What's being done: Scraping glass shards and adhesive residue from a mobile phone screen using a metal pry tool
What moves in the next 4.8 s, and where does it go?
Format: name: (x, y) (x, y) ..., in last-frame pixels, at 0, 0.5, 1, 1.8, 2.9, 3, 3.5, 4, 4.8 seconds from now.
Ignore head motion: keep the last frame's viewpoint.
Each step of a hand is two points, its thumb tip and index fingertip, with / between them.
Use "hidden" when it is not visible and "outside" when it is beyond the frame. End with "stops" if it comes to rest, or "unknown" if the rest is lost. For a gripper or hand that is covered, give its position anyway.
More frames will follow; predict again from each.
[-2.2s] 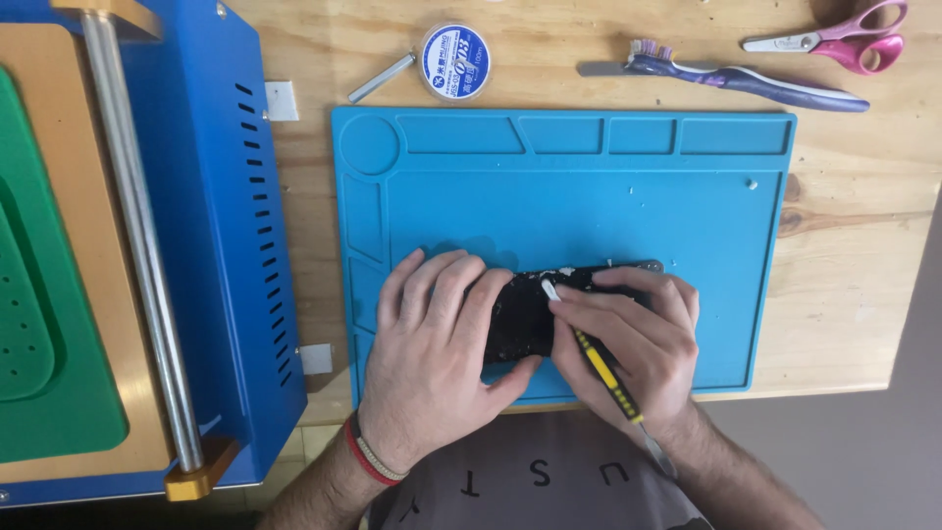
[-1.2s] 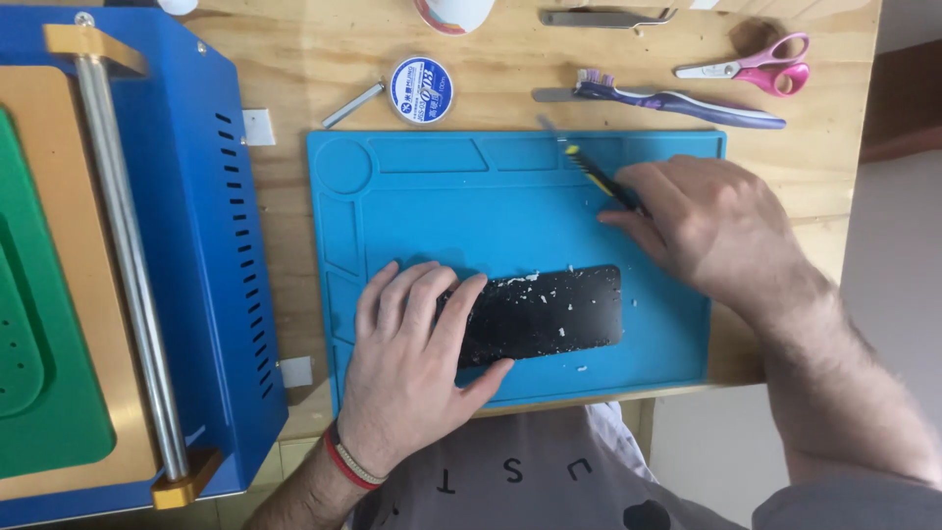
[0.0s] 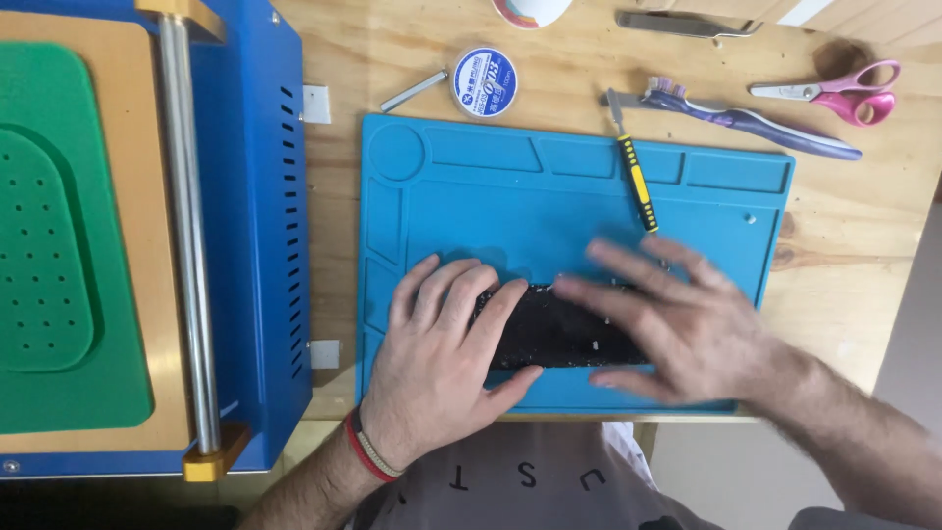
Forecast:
right hand: (581, 379)/(581, 292) (602, 421)/(578, 293) (605, 197)/(593, 164) (632, 180)/(576, 174) (571, 275)/(565, 273) (572, 266)/(566, 275) (569, 280)/(564, 268) (629, 207)/(596, 234) (580, 245)/(586, 262)

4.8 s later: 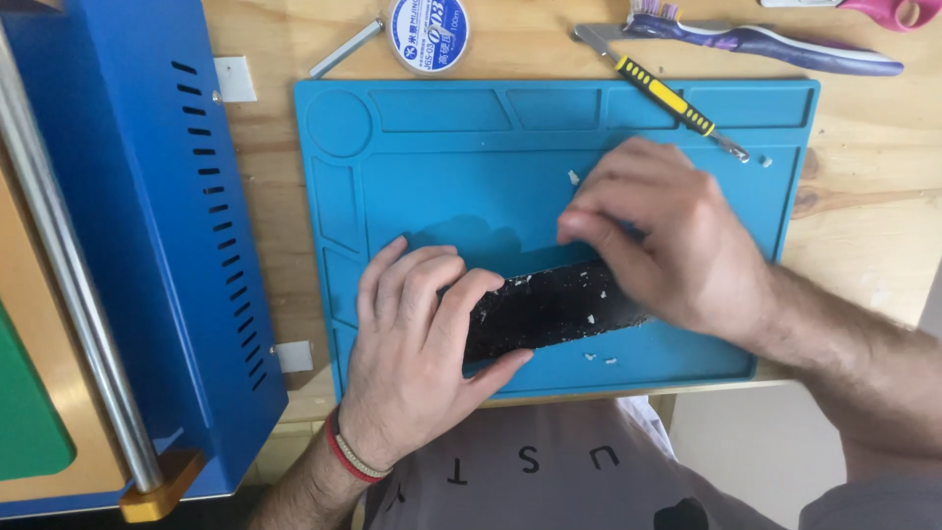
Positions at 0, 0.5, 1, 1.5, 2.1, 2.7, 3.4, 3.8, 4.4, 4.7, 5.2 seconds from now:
black phone screen: (553, 306) (563, 300) (561, 299) (555, 300) (549, 296) (553, 293) (554, 293) (553, 292) (563, 296) (575, 296) (563, 278)
yellow and black metal pry tool: (665, 96) (665, 96) (673, 92) (764, 130) (626, 343) (617, 355) (619, 350) (628, 351) (715, 350) (718, 351) (659, 457)
left hand: (535, 339)/(491, 283) (538, 337)/(492, 277) (536, 343)/(492, 273) (540, 345)/(496, 267) (536, 343)/(493, 265) (536, 339)/(562, 278) (537, 339)/(565, 272) (535, 337)/(568, 274) (543, 347)/(533, 223) (565, 354)/(517, 212) (559, 413)/(566, 395)
right hand: (559, 218)/(569, 236) (629, 154)/(623, 149) (651, 128)/(661, 52) (772, 149)/(736, 81) (581, 337)/(583, 311) (583, 322)/(581, 305) (582, 314)/(581, 300) (587, 316)/(588, 303) (679, 326)/(684, 305) (682, 329)/(684, 303) (609, 457)/(592, 428)

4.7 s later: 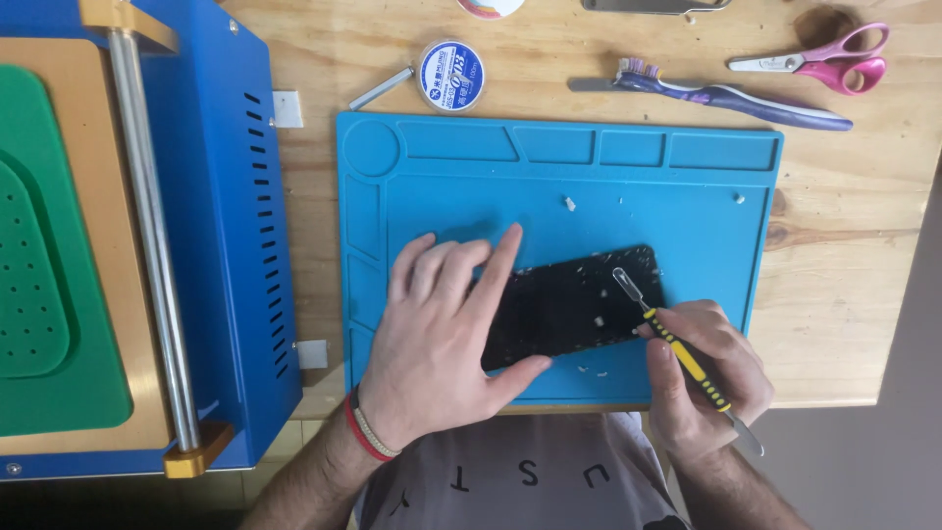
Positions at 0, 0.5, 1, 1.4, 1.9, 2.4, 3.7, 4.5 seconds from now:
black phone screen: (564, 308) (554, 291) (554, 291) (554, 291) (559, 291) (555, 288) (535, 278) (532, 270)
yellow and black metal pry tool: (689, 362) (634, 452) (631, 458) (719, 431) (796, 314) (739, 278) (716, 266) (684, 261)
left hand: (554, 360)/(516, 233) (544, 404)/(552, 392) (564, 467)/(543, 428) (588, 447)/(533, 455) (509, 343)/(524, 275) (523, 347)/(483, 253) (481, 317)/(463, 224) (480, 315)/(458, 222)
right hand: (658, 342)/(660, 320) (589, 452)/(576, 426) (580, 457)/(566, 449) (689, 441)/(659, 436) (763, 325)/(735, 305) (672, 277)/(701, 278) (661, 307)/(657, 287) (631, 299)/(638, 286)

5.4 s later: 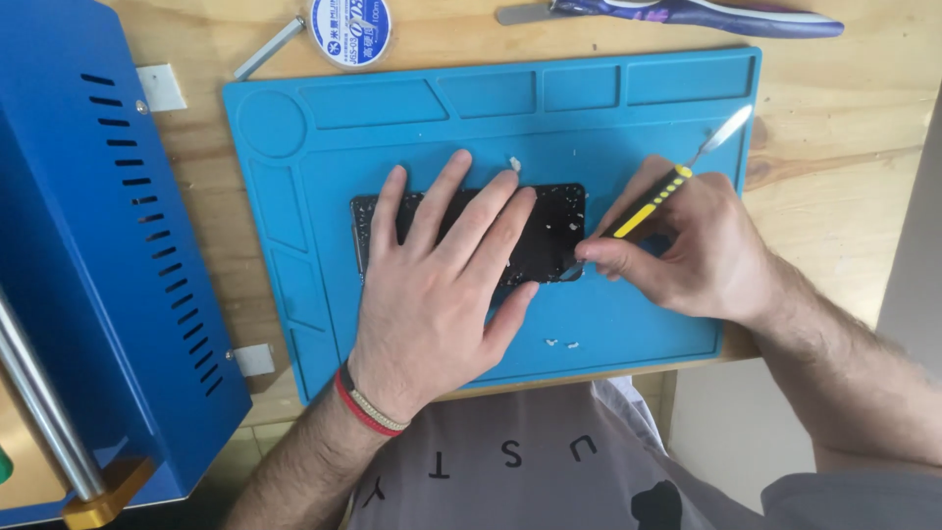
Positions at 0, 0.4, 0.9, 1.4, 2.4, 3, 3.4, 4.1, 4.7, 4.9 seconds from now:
black phone screen: (468, 237) (466, 237) (467, 236) (468, 240) (518, 254) stops
yellow and black metal pry tool: (651, 203) (652, 204) (653, 201) (754, 157) (729, 211) (724, 220) (702, 238) (723, 230) (729, 227) (717, 237)
left hand: (538, 279)/(529, 192) (535, 276)/(527, 193) (534, 274)/(527, 193) (544, 277)/(512, 198) (556, 276)/(511, 204) stops
right hand: (583, 253)/(600, 244) (583, 255)/(601, 248) (582, 246)/(599, 237) (666, 186)/(671, 185) (623, 210)/(679, 209) (608, 228)/(658, 224) (600, 234)/(627, 251) (621, 222)/(669, 223) (629, 217)/(673, 220) (618, 226)/(665, 231)

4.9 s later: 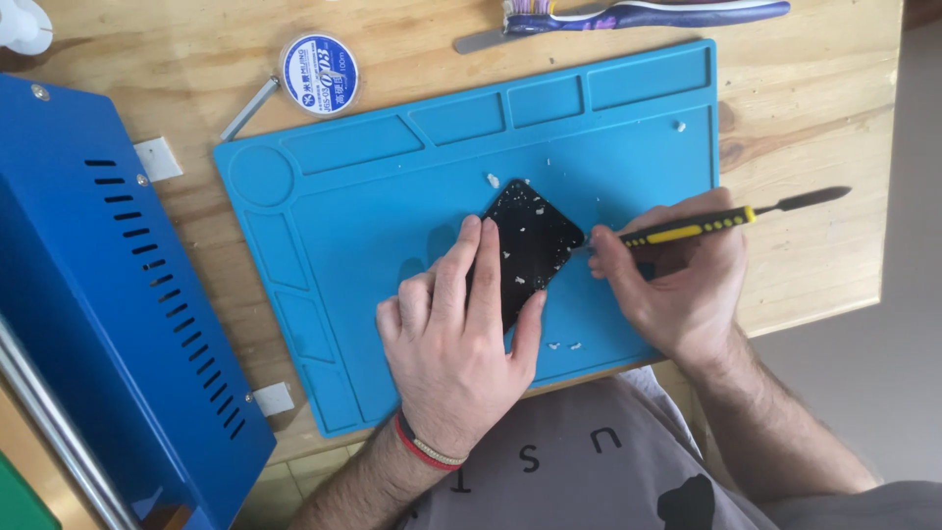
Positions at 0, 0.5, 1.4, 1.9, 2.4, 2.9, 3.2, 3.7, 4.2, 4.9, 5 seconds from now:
yellow and black metal pry tool: (692, 228) (762, 248) (627, 323) (777, 259) (667, 199) (666, 214) (628, 245) (663, 203) (672, 203) (657, 216) (654, 217)
left hand: (540, 287)/(490, 224) (565, 289)/(466, 212) (540, 367)/(482, 328) (531, 348)/(486, 294) (499, 342)/(488, 272) stops
right hand: (597, 230)/(642, 229) (670, 250)/(650, 247) (593, 295)/(615, 272) (721, 220)/(649, 214) (577, 212)/(588, 219) (581, 218)/(586, 225) (543, 264)/(559, 252) (578, 211)/(588, 220) (580, 210)/(592, 222) (567, 231)/(579, 239) (566, 236)/(581, 236)

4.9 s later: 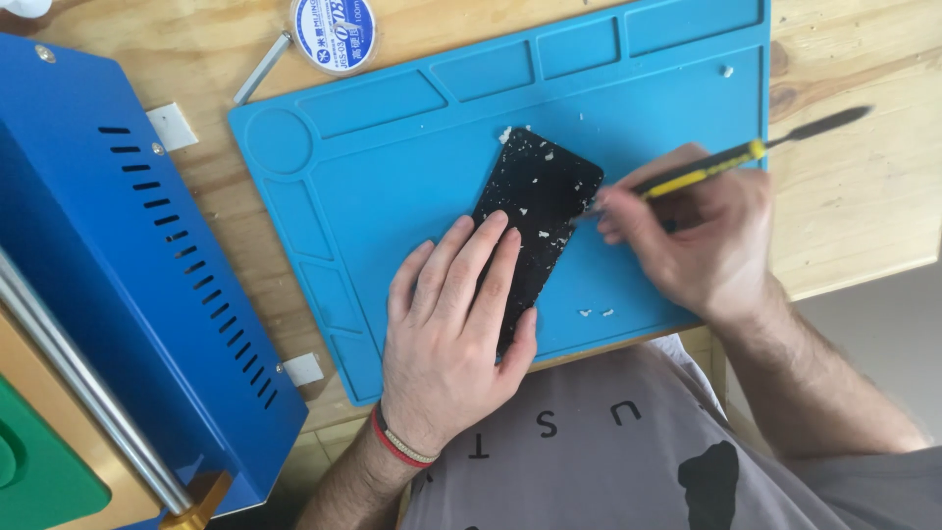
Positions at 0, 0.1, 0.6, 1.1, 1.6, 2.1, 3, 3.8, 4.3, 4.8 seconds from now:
yellow and black metal pry tool: (699, 171) (696, 172) (721, 158) (690, 166) (710, 164) (709, 160) (697, 172) (711, 381) (603, 312) (697, 203)
left hand: (530, 305)/(515, 234) (528, 305)/(516, 234) (527, 305)/(515, 233) (529, 305)/(514, 233) (527, 303)/(513, 234) (529, 306)/(514, 235) (529, 306)/(517, 234) (592, 431)/(548, 423) (544, 324)/(487, 245) (530, 316)/(466, 243)
right hand: (599, 191)/(611, 199) (598, 196)/(614, 196) (619, 170)/(632, 179) (597, 193)/(611, 193) (610, 178)/(625, 184) (612, 172)/(622, 179) (603, 188)/(615, 197) (625, 413)/(615, 393) (598, 325)/(618, 311) (558, 299)/(599, 277)

